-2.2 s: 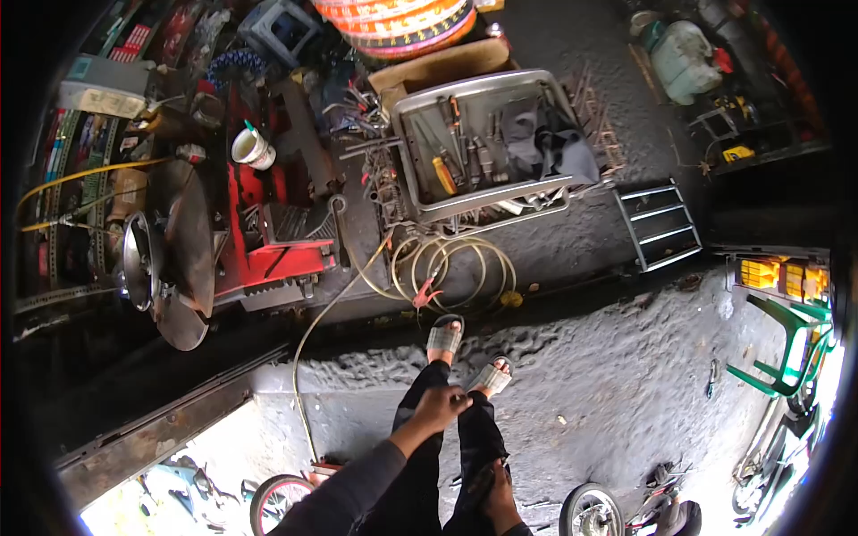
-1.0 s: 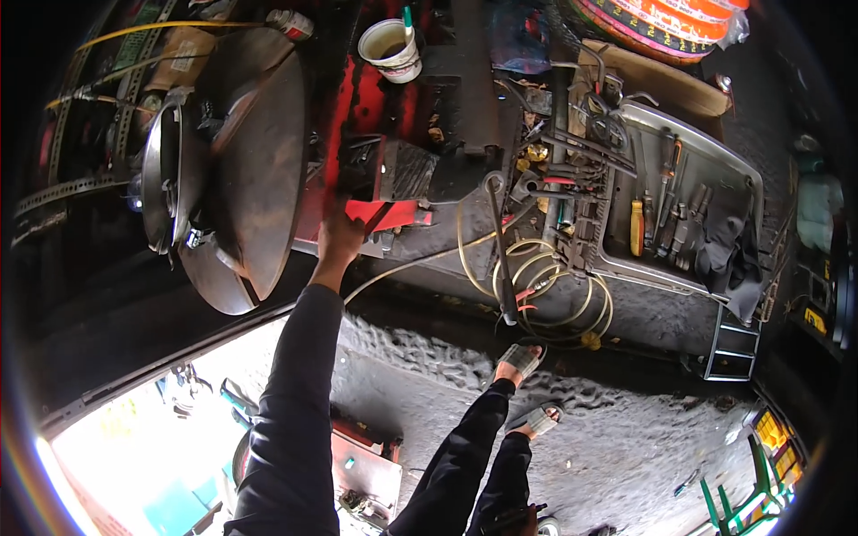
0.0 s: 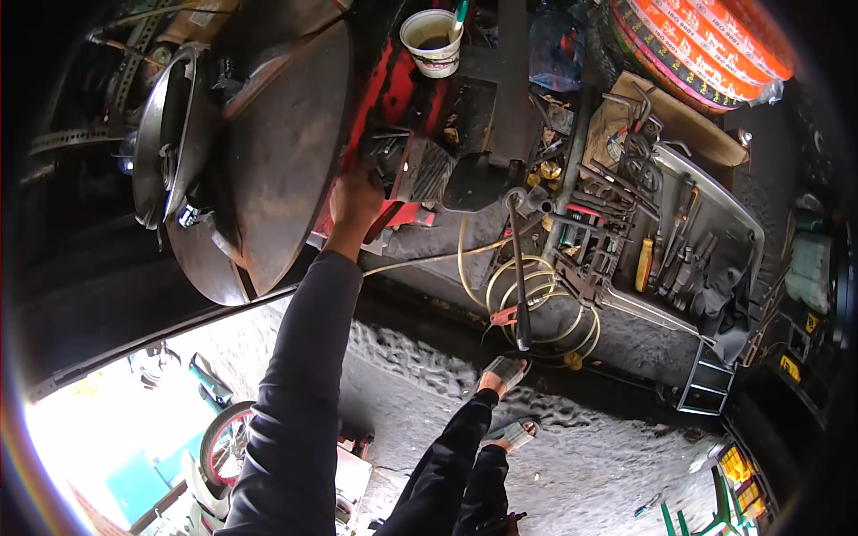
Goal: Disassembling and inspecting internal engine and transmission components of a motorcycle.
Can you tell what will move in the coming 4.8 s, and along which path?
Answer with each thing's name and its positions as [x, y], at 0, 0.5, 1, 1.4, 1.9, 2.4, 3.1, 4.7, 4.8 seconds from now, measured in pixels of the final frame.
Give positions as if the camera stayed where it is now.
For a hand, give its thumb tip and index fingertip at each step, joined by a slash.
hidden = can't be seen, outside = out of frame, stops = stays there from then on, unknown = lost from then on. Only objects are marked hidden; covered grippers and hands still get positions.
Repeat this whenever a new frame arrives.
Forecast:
steel manual impact driver: [501, 523] [517, 516] [545, 503] outside outside outside outside outside outside
left hand: [383, 171]/[380, 157] [378, 160]/[370, 152] [556, 494]/[567, 478] outside outside outside outside [350, 535]/[352, 532] [343, 535]/[346, 533]
right hand: [515, 374]/[526, 370] [505, 476]/[506, 476] [527, 507]/[540, 491] outside outside outside outside outside outside

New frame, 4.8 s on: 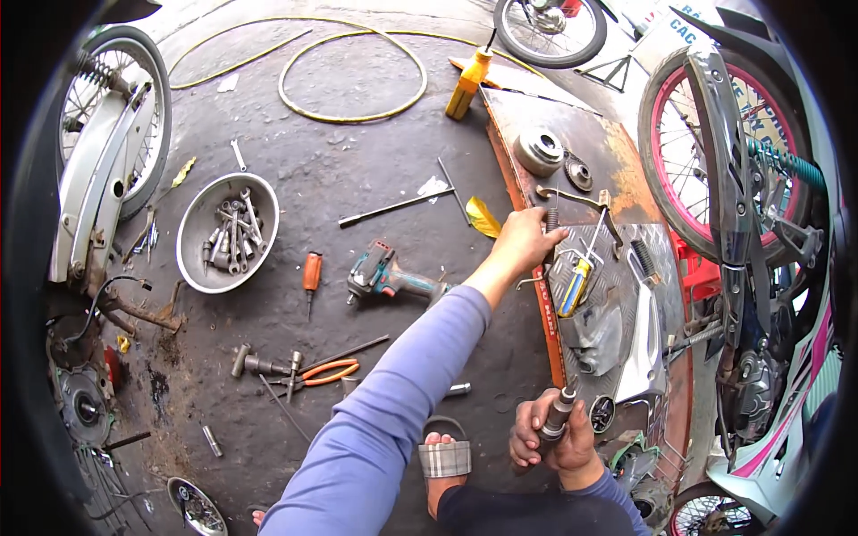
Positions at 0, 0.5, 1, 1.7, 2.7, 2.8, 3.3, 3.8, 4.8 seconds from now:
steel manual impact driver: [556, 418] [405, 425] [204, 464] [156, 417] [157, 417] [166, 415] [167, 415] [170, 414] [163, 413]
short sledge hammer: [453, 390] [453, 390] [453, 390] [453, 390] [453, 390] [453, 390] [423, 381] [350, 395] [244, 443]
left hand: [560, 230]/[541, 221] [339, 456]/[338, 420] [182, 436]/[174, 420] [145, 411]/[143, 409] [147, 408]/[145, 404] [157, 405]/[154, 401] [160, 412]/[153, 408] [163, 417]/[152, 409] [160, 418]/[151, 411]
right hand: [583, 404]/[532, 428] [394, 438]/[378, 404] [190, 468]/[183, 444] [153, 432]/[155, 422] [153, 407]/[158, 405] [156, 398]/[163, 389] [425, 395]/[422, 374] [294, 439]/[308, 442] [225, 464]/[238, 473]

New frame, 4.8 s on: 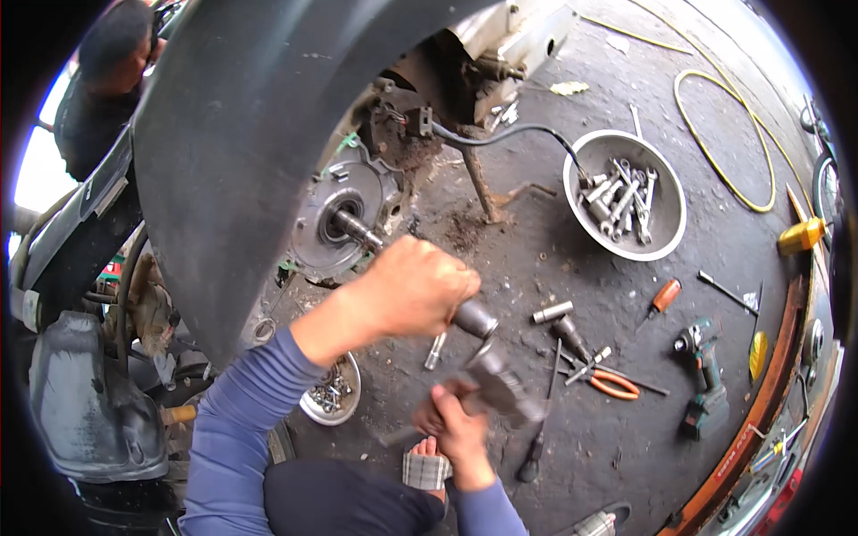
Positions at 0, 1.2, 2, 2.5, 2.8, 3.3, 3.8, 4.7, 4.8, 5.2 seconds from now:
steel manual impact driver: [466, 315] [475, 318] [464, 331] [470, 325] [481, 328] [453, 305] [414, 264] [452, 307] [458, 311] [444, 316]
short sledge hammer: [489, 389] [515, 385] [538, 346] [565, 403] [590, 371] [552, 317] [534, 298] [671, 449] [698, 479] [713, 475]
left hand: [448, 313]/[452, 301] [452, 313]/[456, 296] [463, 306]/[459, 295] [497, 352]/[496, 342] [483, 302]/[470, 298] [436, 290]/[435, 274] [454, 298]/[471, 268] [467, 248]/[439, 263] [468, 257]/[445, 263] [454, 250]/[429, 267]
right hand: [488, 414]/[488, 428] [473, 388]/[484, 404] [507, 343]/[485, 351] [496, 394]/[525, 366] [493, 357]/[520, 326] [467, 315]/[485, 302] [469, 306]/[494, 281] [641, 415]/[630, 417] [739, 468]/[718, 478] unknown

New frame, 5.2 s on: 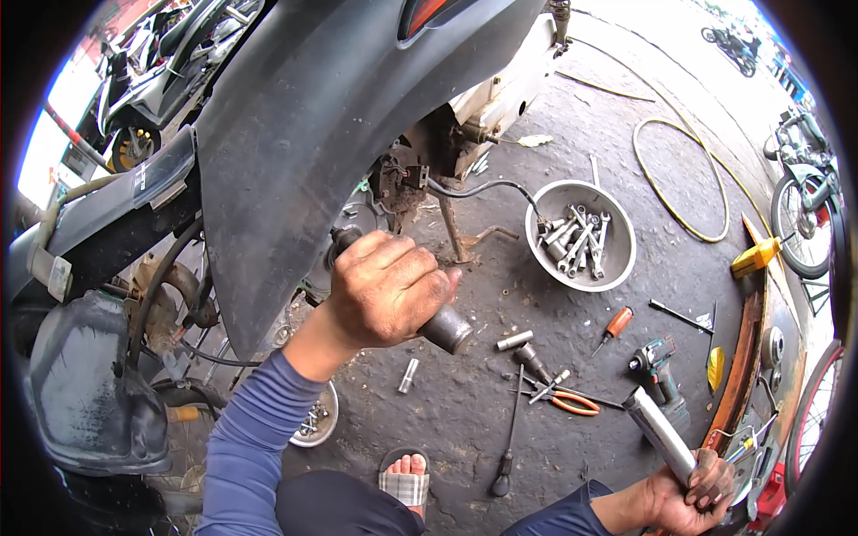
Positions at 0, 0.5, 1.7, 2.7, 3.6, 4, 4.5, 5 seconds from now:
steel manual impact driver: [440, 324] [446, 333] [449, 325] [393, 265] [490, 404] [500, 389] [456, 416] [456, 416]
short sledge hammer: [677, 453] [522, 380] [687, 452] [512, 364] [630, 438] stops
teal cordless impact wrench: [660, 374] [660, 374] [660, 374] [660, 374] [663, 373] [656, 362] [660, 382] [635, 355]
socket with long screwdriver bit: [550, 386] [550, 386] [550, 386] [550, 386] [550, 386] [550, 386] [550, 386] [511, 406]
left hand: [448, 274]/[430, 286] [465, 275]/[442, 285] [440, 294]/[439, 284] [413, 333]/[446, 266] [467, 438]/[451, 419] [487, 413]/[471, 406] [543, 407]/[533, 393] [495, 401]/[496, 406]
right hand: [731, 504]/[707, 504] [477, 371]/[476, 375] [696, 482]/[673, 494] [464, 380]/[468, 347] [659, 387]/[673, 377] [614, 379]/[624, 366] [651, 392]/[661, 378] [626, 357]/[637, 360]

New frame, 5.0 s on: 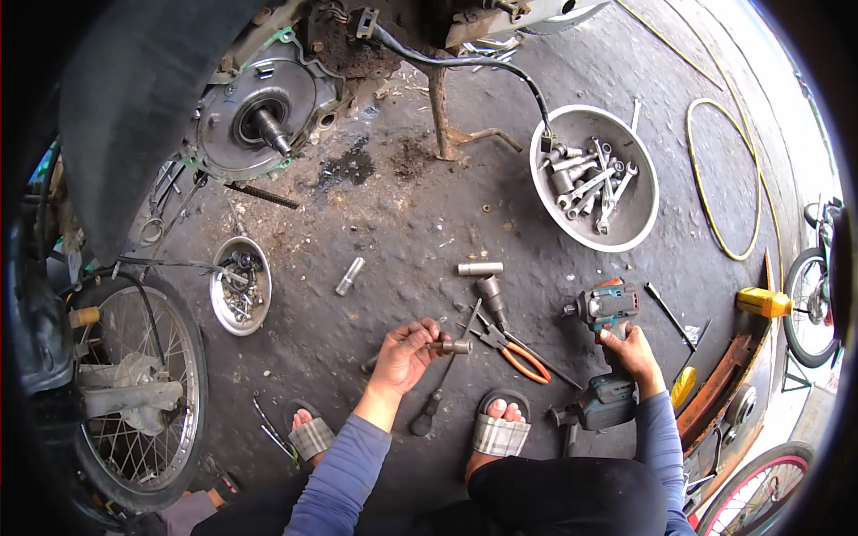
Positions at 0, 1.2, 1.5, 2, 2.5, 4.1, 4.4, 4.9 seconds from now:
teal cordless impact wrench: [610, 342] [586, 317] [586, 317] [582, 314] [482, 317] [422, 298] [420, 300] [439, 303]
socket with long screwdriver bit: [449, 347] [443, 338] [465, 336] [421, 329] [356, 267] [365, 209] [359, 205] [370, 202]
left hand: [434, 334]/[435, 340] [467, 378]/[446, 296] [484, 384]/[471, 303] [408, 266]/[437, 278] [307, 219]/[312, 216] [320, 153]/[341, 164] [295, 172]/[326, 159] [332, 176]/[316, 159]
right hand: [599, 334]/[609, 342] [470, 360]/[445, 340] [490, 363]/[474, 341] [579, 337]/[606, 311] [470, 364]/[454, 334] [398, 317]/[389, 299] [398, 314]/[386, 292] [404, 330]/[400, 294]

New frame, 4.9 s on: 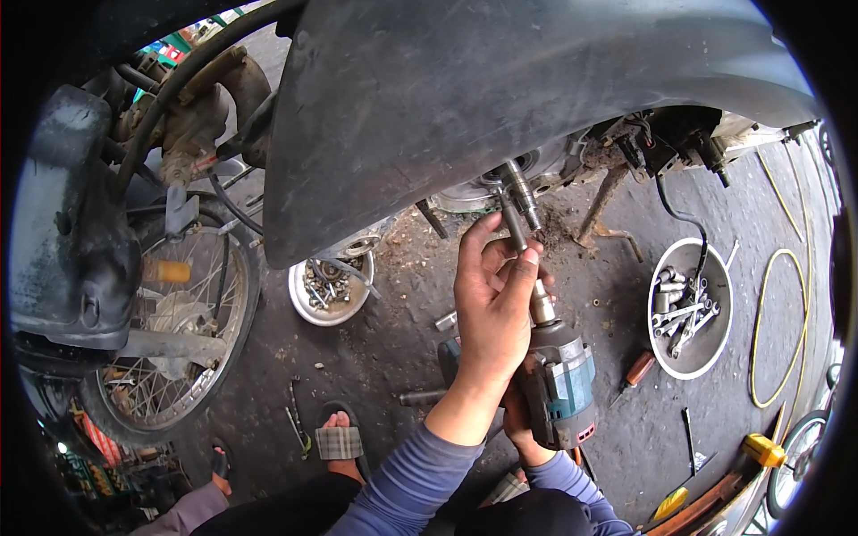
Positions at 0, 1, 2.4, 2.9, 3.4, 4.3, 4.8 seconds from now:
teal cordless impact wrench: [550, 385] [575, 415] [585, 396] [614, 449] [669, 459] hidden hidden
socket with long screwdriver bit: [531, 275] [551, 294] [551, 234] [583, 337] [674, 406] hidden hidden
left hand: [529, 249]/[506, 215] [470, 225]/[503, 205] [499, 147]/[522, 144] [487, 256]/[513, 248] [330, 290]/[331, 284] outside/[311, 535] outside
right hand: [493, 389]/[504, 356] [561, 425]/[570, 395] [530, 384]/[545, 355] [597, 406]/[615, 375] [663, 464]/[683, 446] [428, 475]/[424, 454] [367, 465]/[369, 450]

